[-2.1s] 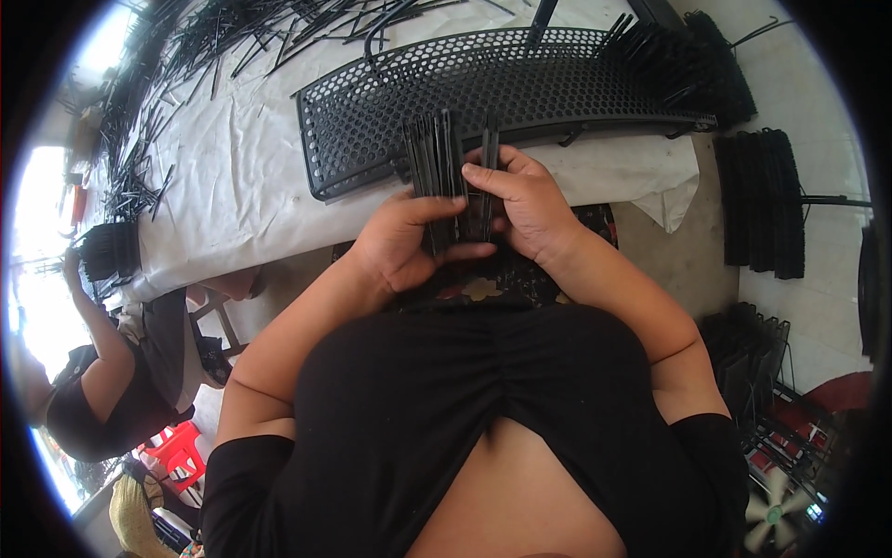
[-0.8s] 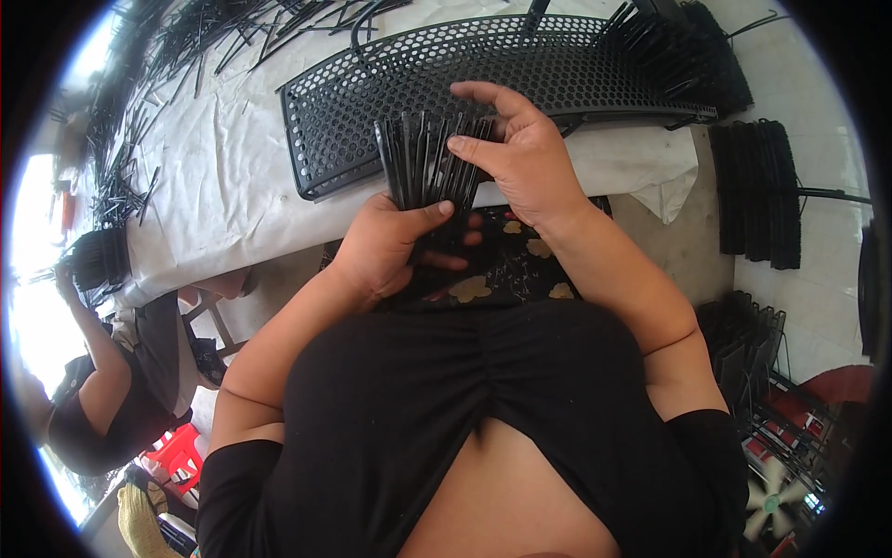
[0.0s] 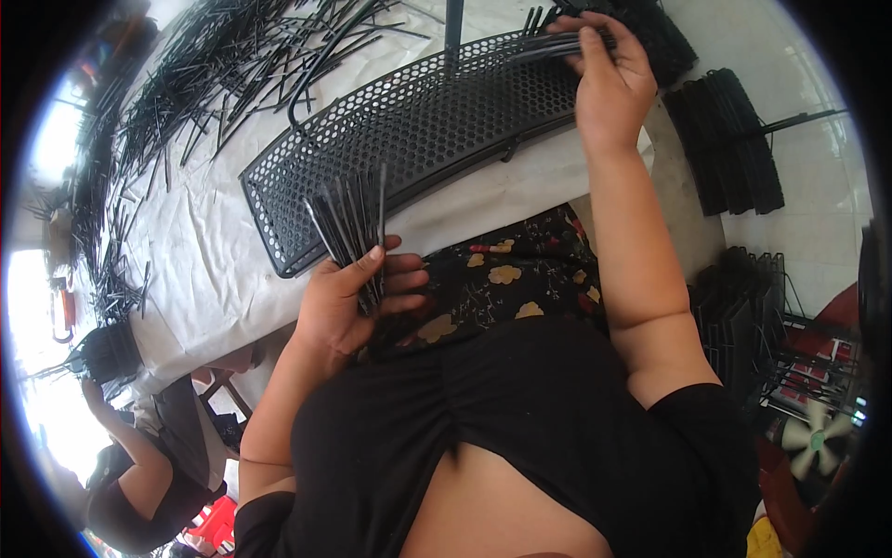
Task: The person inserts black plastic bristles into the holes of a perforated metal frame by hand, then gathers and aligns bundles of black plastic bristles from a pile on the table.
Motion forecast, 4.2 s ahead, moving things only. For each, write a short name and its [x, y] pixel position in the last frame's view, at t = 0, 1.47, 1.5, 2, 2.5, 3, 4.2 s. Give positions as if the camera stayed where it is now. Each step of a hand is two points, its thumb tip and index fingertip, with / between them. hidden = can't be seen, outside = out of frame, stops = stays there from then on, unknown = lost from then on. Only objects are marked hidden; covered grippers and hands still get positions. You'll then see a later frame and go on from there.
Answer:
bundle of black plastic bristles: [355, 237] [363, 230] [364, 230] [363, 231] [343, 211] [365, 220] [388, 221]
small bunch of black plastic bristles: [560, 46] [559, 19] [559, 19] [552, 16] hidden hidden hidden
left hand: [376, 251]/[395, 242] [387, 244]/[396, 241] [388, 244]/[397, 241] [389, 246]/[396, 245] [369, 220]/[375, 215] [379, 237]/[392, 223] [411, 236]/[424, 232]
right hand: [586, 30]/[577, 15] [547, 5]/outside [547, 4]/outside [539, 1]/outside [423, 96]/[429, 73] outside [447, 176]/[448, 181]

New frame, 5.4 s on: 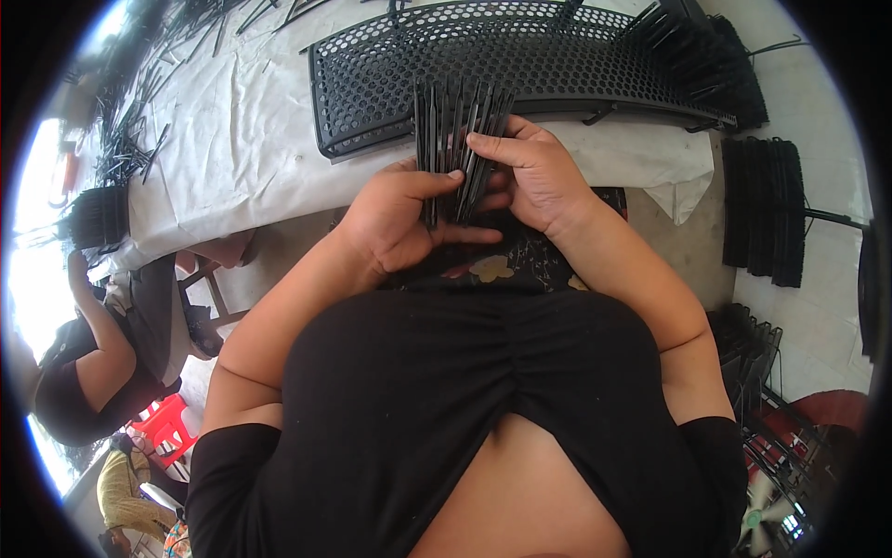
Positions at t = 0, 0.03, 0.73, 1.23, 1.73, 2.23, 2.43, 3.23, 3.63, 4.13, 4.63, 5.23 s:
bundle of black plastic bristles: [454, 151] [454, 151] [450, 142] [453, 138] [378, 111] [464, 138] [467, 151] [463, 154] [455, 157] [469, 156] [469, 164] [425, 147]
left hand: [455, 171]/[482, 156] [455, 170]/[482, 156] [465, 169]/[469, 159] [463, 161]/[470, 158] [402, 117]/[417, 120] [465, 154]/[476, 151] [462, 156]/[485, 164] [459, 171]/[487, 166] [447, 171]/[479, 170] [466, 183]/[481, 183] [457, 187]/[468, 189] [442, 181]/[456, 177]
right hand: [473, 135]/[469, 132] [474, 133]/[469, 130] [476, 128]/[479, 130] [486, 128]/[490, 129] [538, 97]/[539, 101] [488, 118]/[488, 121] [476, 131]/[474, 134] [475, 127]/[469, 125] [455, 132]/[452, 130] [470, 119]/[468, 79] [481, 124]/[467, 102] [762, 94]/[760, 79]

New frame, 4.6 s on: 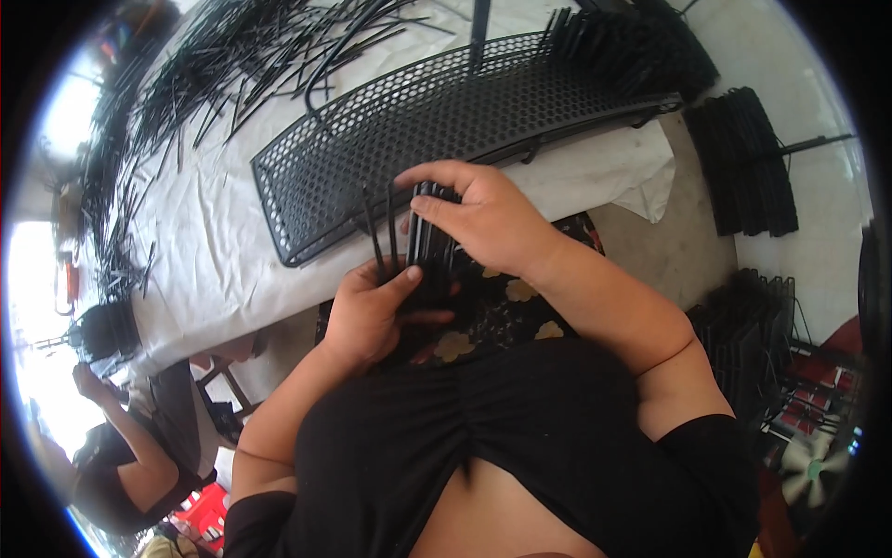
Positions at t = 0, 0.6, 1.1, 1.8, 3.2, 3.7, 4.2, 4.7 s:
bundle of black plastic bristles: [418, 244] [377, 236] [377, 234] [382, 236] [377, 236] [379, 234] stops
flat bunch of black plastic bristles: hidden [655, 69] [650, 82] [636, 77] [624, 67] [623, 65] [603, 56] [589, 39]
right hand: [416, 206]/[399, 186] [694, 62]/[687, 46] [683, 71]/[676, 57] [662, 64]/[655, 50] [655, 54]/[652, 47] [649, 50]/[643, 41] [624, 34]/[635, 31] [593, 12]/[600, 3]

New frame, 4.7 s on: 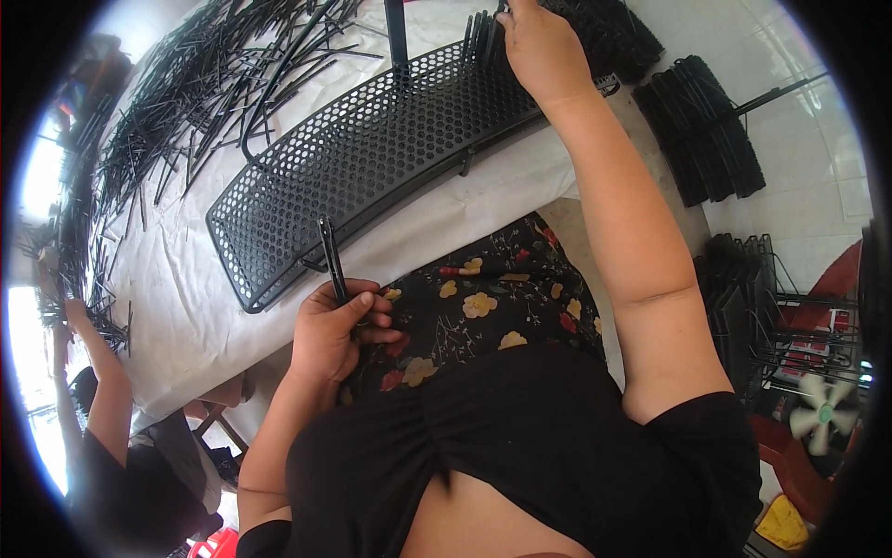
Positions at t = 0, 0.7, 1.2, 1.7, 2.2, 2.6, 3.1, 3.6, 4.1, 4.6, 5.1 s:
bundle of black plastic bristles: [334, 265] [335, 266] [334, 265] [326, 260] [360, 240] [511, 43] [507, 34] hidden hidden hidden hidden
left hand: [368, 293]/[374, 287] [370, 295]/[375, 289] [371, 292]/[375, 287] [347, 273]/[366, 260] [367, 265]/[402, 259] [382, 275]/[384, 262] [386, 284]/[382, 265] [248, 305]/[252, 255] [296, 66]/[293, 30] [329, 41]/[329, 24] [195, 160]/[194, 143]
right hand: [508, 11]/[515, 0] [520, 22]/[532, 21] [549, 31]/[572, 27] [490, 15]/outside [386, 178]/[362, 137] [519, 41]/[526, 22] [504, 25]/[507, 9] [497, 17]/[497, 5] [415, 129]/[404, 80] [420, 138]/[414, 94] [423, 120]/[418, 78]

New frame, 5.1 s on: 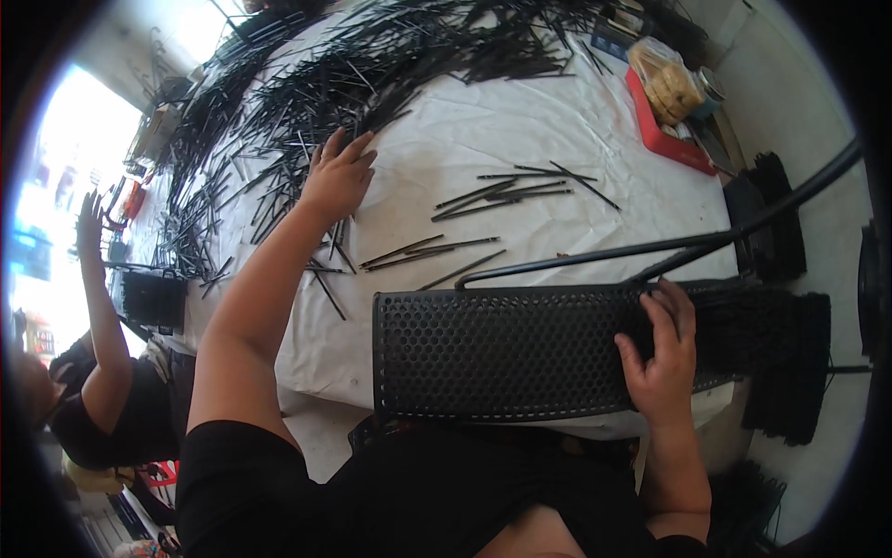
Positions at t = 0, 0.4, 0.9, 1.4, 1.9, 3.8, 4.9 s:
left hand: [373, 173]/[379, 152] [592, 236]/[620, 195] [377, 191]/[352, 152] [388, 128]/[353, 78] [388, 85]/[362, 58] [368, 117]/[368, 78] [451, 93]/[430, 87]
right hand: [622, 339]/[644, 302] [621, 339]/[640, 301] [636, 325]/[648, 295] [651, 334]/[661, 300] [652, 351]/[656, 316] [663, 330]/[664, 320] [652, 319]/[669, 286]

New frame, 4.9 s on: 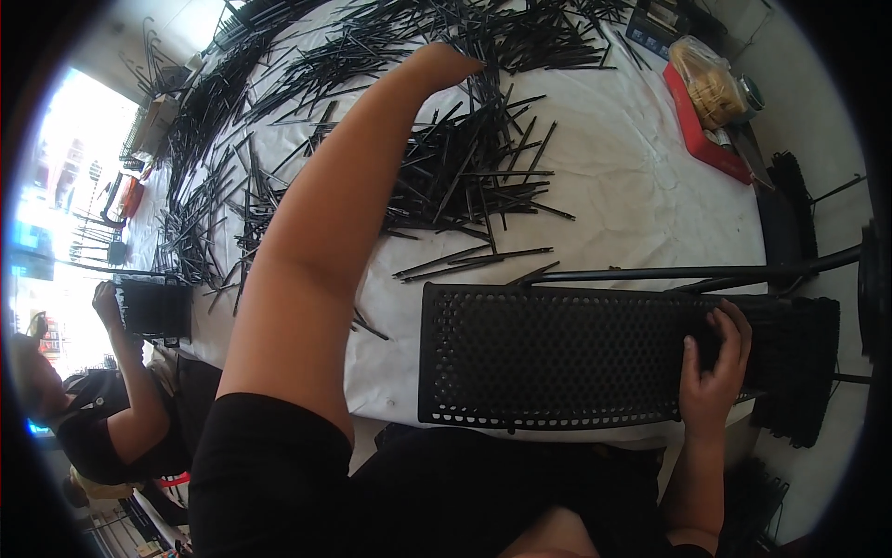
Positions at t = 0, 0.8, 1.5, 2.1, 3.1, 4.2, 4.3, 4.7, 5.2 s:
large handful of black plastic bristles: hidden hidden [421, 151] [421, 171] [454, 138] [445, 153] [425, 103] [331, 36] [322, 39]
left hand: [488, 81]/[461, 73] [442, 68]/[442, 38] [423, 119]/[405, 75] [444, 148]/[427, 133] [441, 164]/[417, 116] [432, 170]/[430, 137] [425, 128]/[416, 96] outside [305, 2]/[311, 6]
right hand: [696, 340]/[717, 310] [706, 348]/[720, 323] [696, 339]/[740, 306] [704, 335]/[725, 314] [706, 332]/[739, 310] [704, 332]/[731, 307] [706, 333]/[738, 310] [707, 334]/[740, 308] [721, 332]/[749, 312]

